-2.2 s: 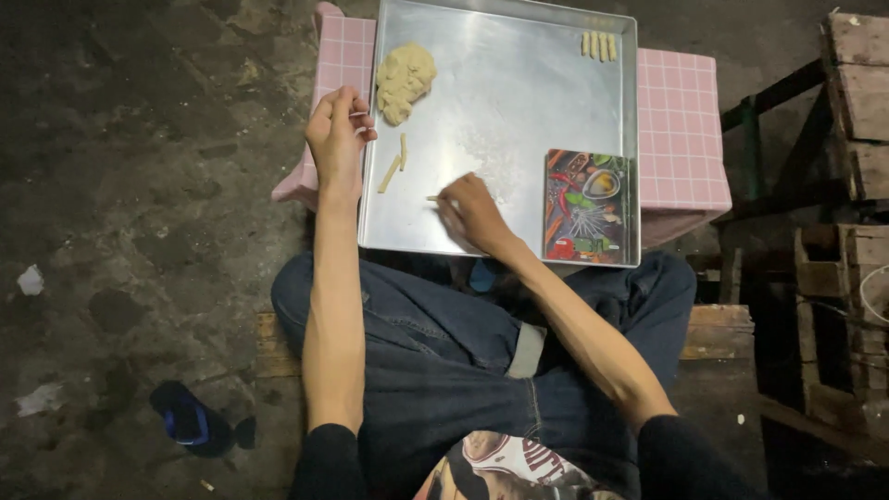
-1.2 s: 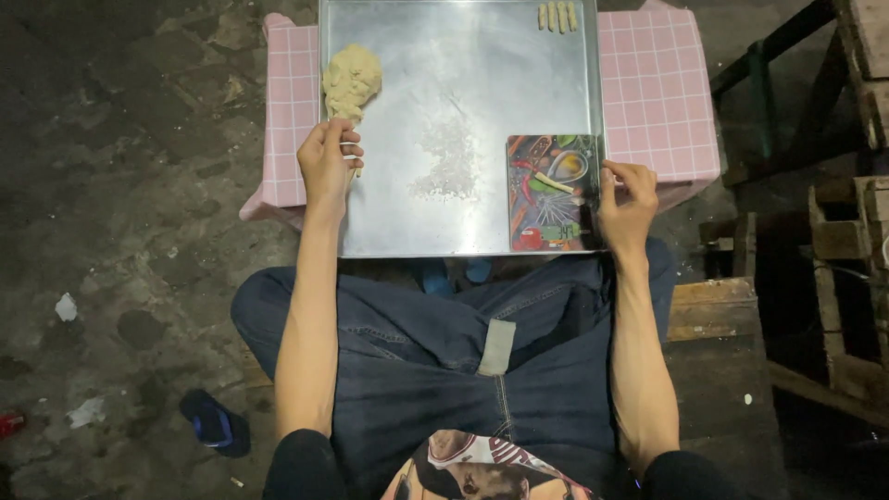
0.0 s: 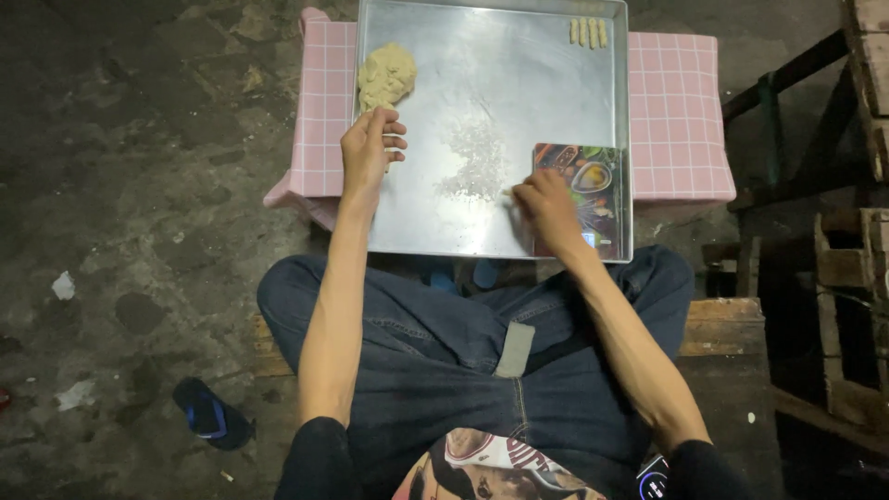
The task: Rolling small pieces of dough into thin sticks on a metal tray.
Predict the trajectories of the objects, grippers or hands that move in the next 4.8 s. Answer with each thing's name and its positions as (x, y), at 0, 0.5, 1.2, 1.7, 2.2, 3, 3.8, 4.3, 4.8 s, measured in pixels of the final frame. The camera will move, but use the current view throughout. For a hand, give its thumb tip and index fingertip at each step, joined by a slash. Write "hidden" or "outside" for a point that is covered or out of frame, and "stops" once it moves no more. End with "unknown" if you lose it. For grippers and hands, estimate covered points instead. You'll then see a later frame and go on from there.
small dough stick: (511, 193) (463, 194) hidden hidden (472, 185) hidden (481, 178) (479, 185) (477, 191)
left hand: (378, 109)/(397, 116) (374, 106)/(394, 115) (376, 105)/(394, 115) (382, 106)/(399, 114) (379, 106)/(398, 116) (384, 105)/(400, 114) (378, 108)/(398, 116) (382, 103)/(402, 114) (422, 127)/(426, 130)
right hand: (512, 196)/(513, 193) (446, 226)/(465, 201) (445, 120)/(478, 88) (443, 186)/(463, 145) (440, 220)/(465, 192) (433, 147)/(454, 102) (431, 202)/(459, 174) (430, 94)/(458, 62) (452, 198)/(465, 162)

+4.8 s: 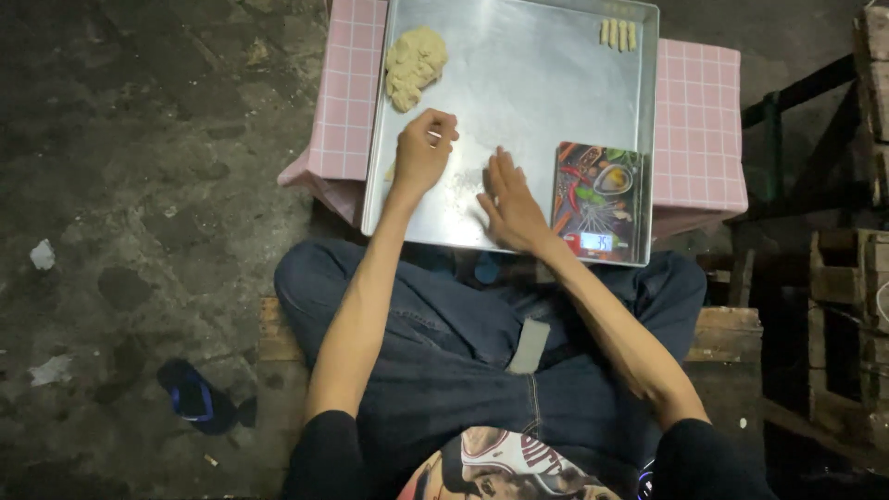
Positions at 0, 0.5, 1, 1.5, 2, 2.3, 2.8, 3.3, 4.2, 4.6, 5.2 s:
small dough stick: (500, 189) (496, 195) (495, 186) (500, 187) (505, 190) (504, 186) (509, 183) (513, 178) (518, 168) (518, 166) (511, 163)
left hand: (453, 120)/(456, 123) (493, 194)/(489, 194) (491, 197)/(487, 191) (496, 195)/(491, 190) (497, 191)/(491, 194) (498, 184)/(494, 188) (502, 183)/(498, 189) (505, 174)/(500, 182) (513, 166)/(506, 170) (515, 163)/(506, 166) (509, 160)/(502, 164)
right hand: (476, 195)/(490, 159) (499, 199)/(499, 196) (500, 197)/(497, 195) (507, 198)/(504, 192) (510, 194)/(512, 193) (511, 184)/(509, 183) (514, 186)/(516, 189) (516, 177)/(520, 182) (525, 168)/(527, 173) (526, 166)/(528, 172) (516, 166)/(518, 170)

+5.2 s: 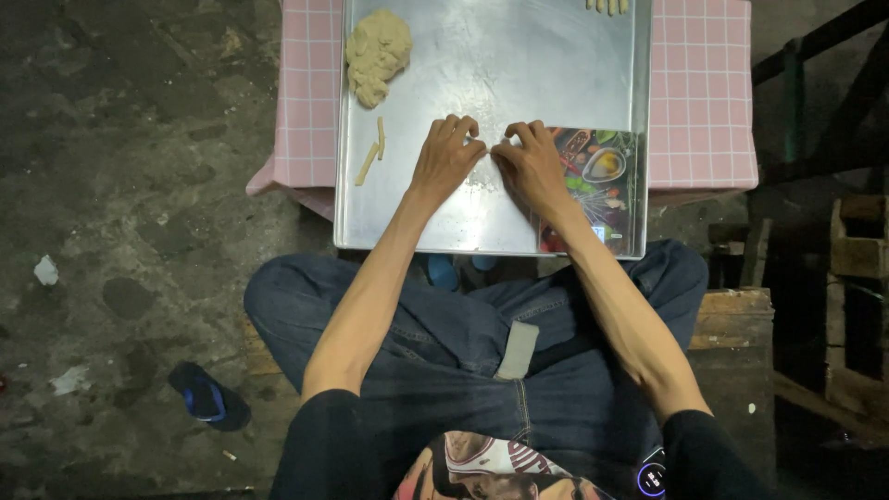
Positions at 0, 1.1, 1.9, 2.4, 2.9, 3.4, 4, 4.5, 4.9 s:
small dough stick: (489, 150) (466, 139) (448, 130) (442, 128) (441, 123) (459, 121) (458, 166) (454, 130) (455, 124)
left hand: (486, 147)/(478, 151) (464, 145)/(457, 143) (447, 132)/(442, 131) (439, 131)/(435, 133) (436, 124)/(433, 128) (408, 91)/(407, 83) (405, 96)/(401, 81) (351, 87)/(342, 67) (362, 92)/(352, 73)
right hand: (494, 152)/(497, 156) (470, 142)/(470, 144) (454, 134)/(454, 137) (446, 131)/(450, 135) (444, 122)/(447, 128) (415, 124)/(440, 84) (426, 205)/(434, 170) (414, 140)/(438, 98) (416, 137)/(432, 89)

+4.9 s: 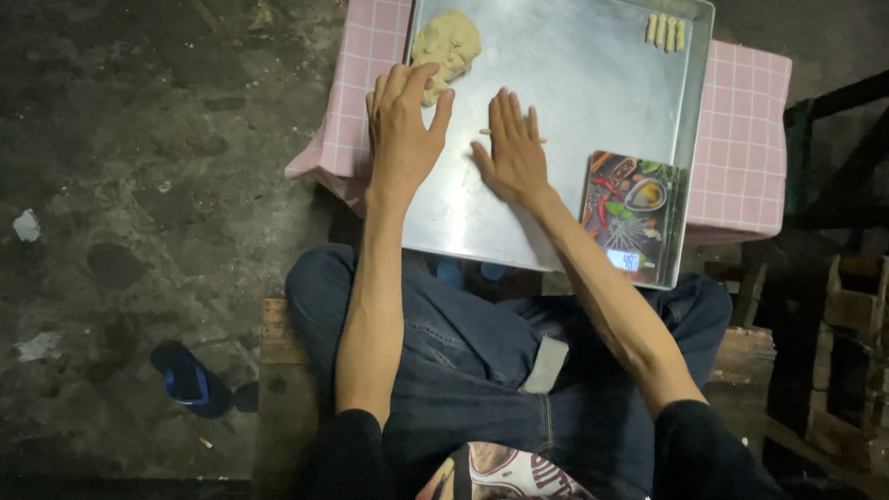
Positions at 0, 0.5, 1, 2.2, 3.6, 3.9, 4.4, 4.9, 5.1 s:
small dough stick: (513, 135) (512, 180) (512, 132) (512, 155) (526, 132) (524, 153) (501, 200) (525, 191) (550, 182)
left hand: (448, 92)/(439, 70) (457, 97)/(447, 73) (448, 99)/(437, 67) (453, 108)/(443, 80) (455, 112)/(444, 92) (453, 106)/(441, 83) (485, 182)/(481, 159) (504, 195)/(502, 188) (534, 178)/(528, 169)
right hand: (472, 142)/(495, 97) (497, 230)/(524, 192) (499, 122)/(538, 91) (497, 163)/(527, 127) (450, 113)/(483, 66) (453, 164)/(480, 114) (531, 206)/(534, 175) (545, 199)/(544, 197) (565, 193)/(566, 185)

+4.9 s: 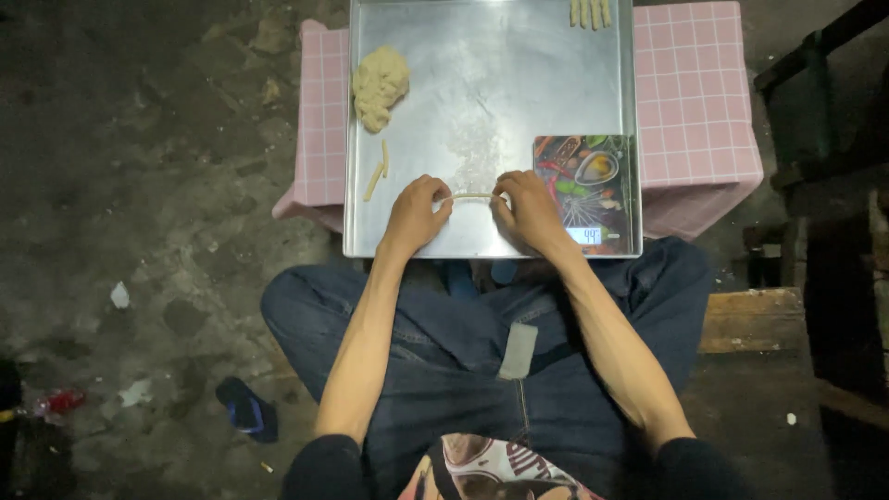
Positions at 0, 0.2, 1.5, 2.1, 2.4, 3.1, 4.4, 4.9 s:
small dough stick: (472, 196) (487, 183) (491, 196) (492, 192) (499, 187) (492, 186) stops
left hand: (450, 203)/(449, 198) (465, 183)/(461, 176) (496, 188)/(494, 181) (506, 209)/(495, 174) (501, 191)/(505, 180) (499, 187)/(499, 180) stops
right hand: (494, 200)/(495, 198) (507, 191)/(507, 183) (499, 184)/(495, 182) (512, 177)/(506, 182) (516, 176)/(509, 182) (513, 181)/(506, 181) (509, 185)/(505, 178) (506, 188)/(504, 179)

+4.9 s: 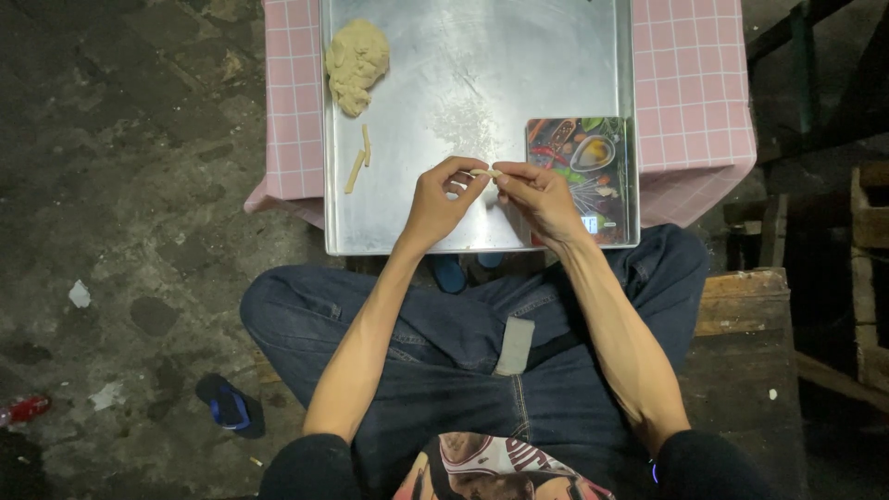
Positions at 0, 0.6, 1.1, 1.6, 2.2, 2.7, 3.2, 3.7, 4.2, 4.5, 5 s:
small dough stick: (485, 172) (486, 172) (492, 173) (492, 175) (491, 175) (505, 173) (492, 173) (486, 166) (487, 169) stops
right hand: (499, 178)/(496, 168) (502, 174)/(496, 168) (500, 178)/(496, 170) (499, 179)/(501, 167) (497, 177)/(497, 168) (493, 178)/(506, 157) (488, 179)/(499, 154) (506, 170)/(508, 156) (498, 172)/(507, 160) (499, 178)/(512, 158) (490, 180)/(501, 163)

